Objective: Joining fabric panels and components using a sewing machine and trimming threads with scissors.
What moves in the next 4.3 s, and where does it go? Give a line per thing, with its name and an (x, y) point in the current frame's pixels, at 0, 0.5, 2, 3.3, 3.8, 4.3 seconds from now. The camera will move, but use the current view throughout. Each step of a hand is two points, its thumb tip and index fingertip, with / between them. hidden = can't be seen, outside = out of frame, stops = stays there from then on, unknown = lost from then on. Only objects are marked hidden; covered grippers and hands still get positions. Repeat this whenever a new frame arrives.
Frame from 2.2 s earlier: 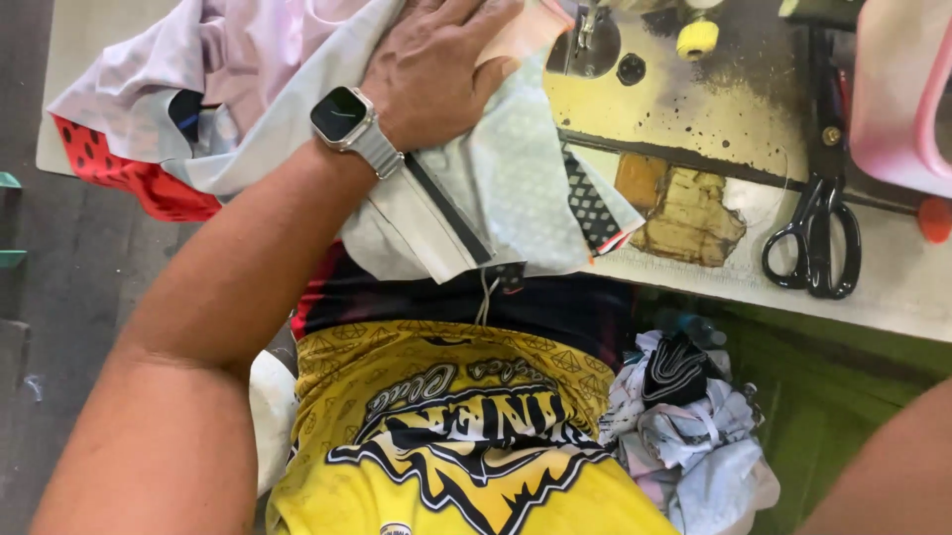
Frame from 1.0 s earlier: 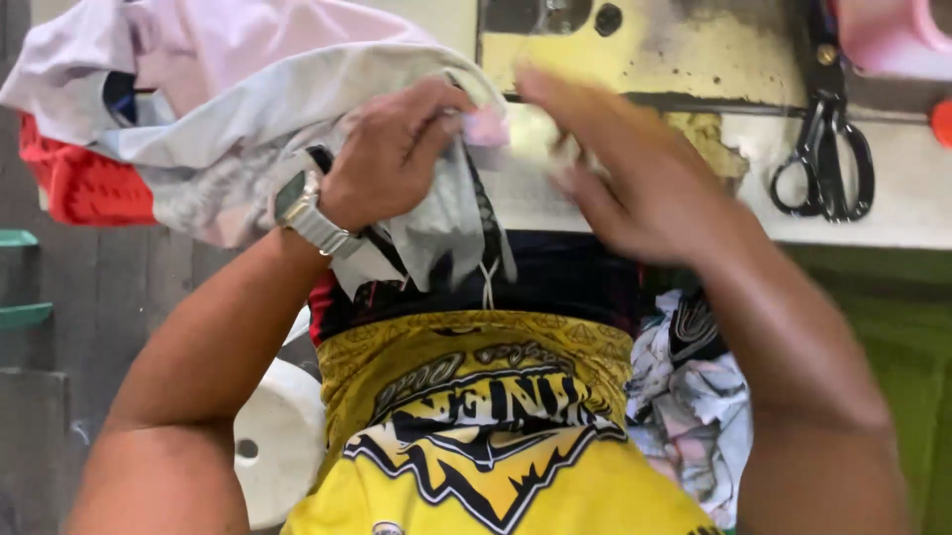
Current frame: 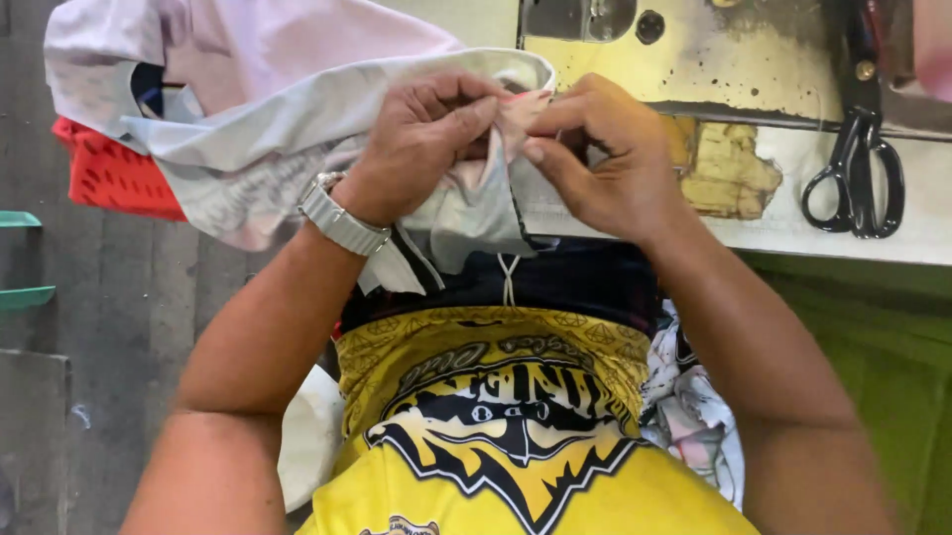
pale pink, grey and red jersey: (290, 126) (290, 141) (294, 154) (305, 155) (313, 143) (434, 144)
left hand: (497, 110)/(510, 104) (498, 129)/(497, 106) (510, 115)/(509, 117) (535, 113)/(492, 140) (543, 136)/(528, 156) (509, 88)/(508, 94)
right hand: (525, 141)/(533, 138) (493, 148)/(513, 143) (538, 119)/(534, 116) (528, 156)/(531, 160) (551, 136)/(544, 153) (664, 147)/(641, 116)

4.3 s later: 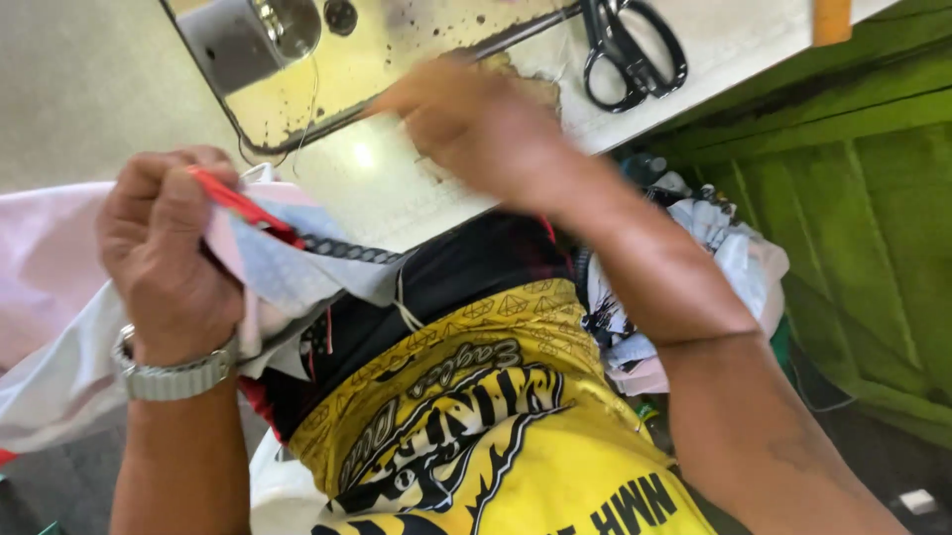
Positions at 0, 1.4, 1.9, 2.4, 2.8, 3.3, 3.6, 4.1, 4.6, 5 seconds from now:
pale pink, grey and red jersey: (149, 282) (28, 343) (20, 347) (55, 345) (63, 341) (106, 318) (104, 309) (82, 309) (95, 318) (98, 319)
red-handled thread snips: hidden (562, 66) (367, 249) (374, 248) (371, 243) (391, 243) (386, 243) (395, 215) (406, 184) (399, 181)
left hand: (193, 178)/(202, 182) (283, 172)/(292, 213) (284, 197)/(312, 211) (304, 208)/(321, 216) (312, 208)/(318, 225) (314, 210)/(332, 219) (311, 211)/(330, 223) (316, 214)/(322, 225) (326, 215)/(324, 229) (329, 213)/(328, 230)
right hand: (423, 123)/(384, 104) (582, 68)/(555, 52) (373, 220)/(344, 265) (374, 219)/(353, 259) (373, 220)/(359, 259) (385, 217)/(382, 257) (379, 223)/(383, 260) (388, 219)/(380, 248) (363, 205)/(389, 220) (371, 210)/(376, 199)

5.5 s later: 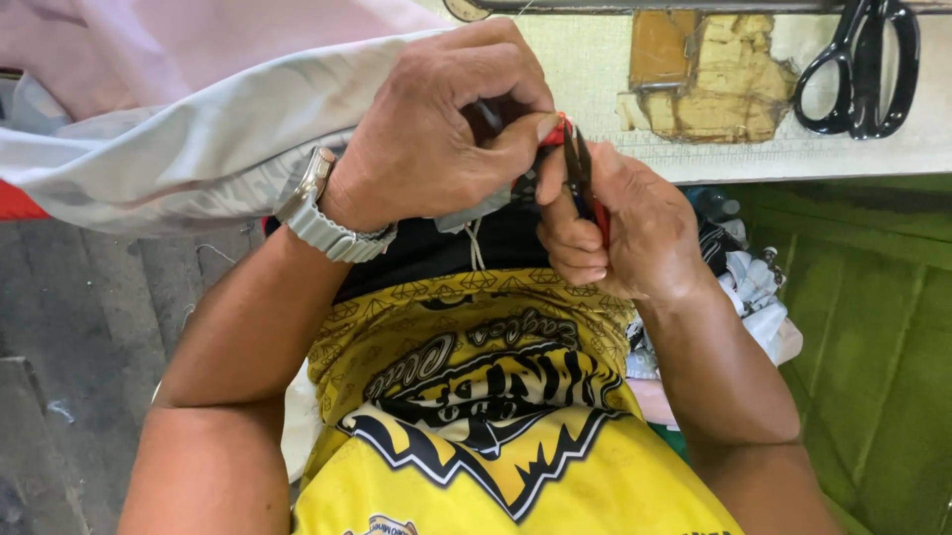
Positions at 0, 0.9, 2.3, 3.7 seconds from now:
pale pink, grey and red jersey: (231, 119) (245, 109) (255, 112) (322, 129)
red-handled thread snips: (583, 178) (578, 174) (659, 112) (641, 62)
left hand: (540, 107)/(535, 124) (547, 105)/(545, 123) (530, 85)/(532, 99) outside
right hand: (606, 151)/(546, 198) (598, 141)/(547, 189) (599, 112)/(598, 101) (606, 43)/(617, 14)

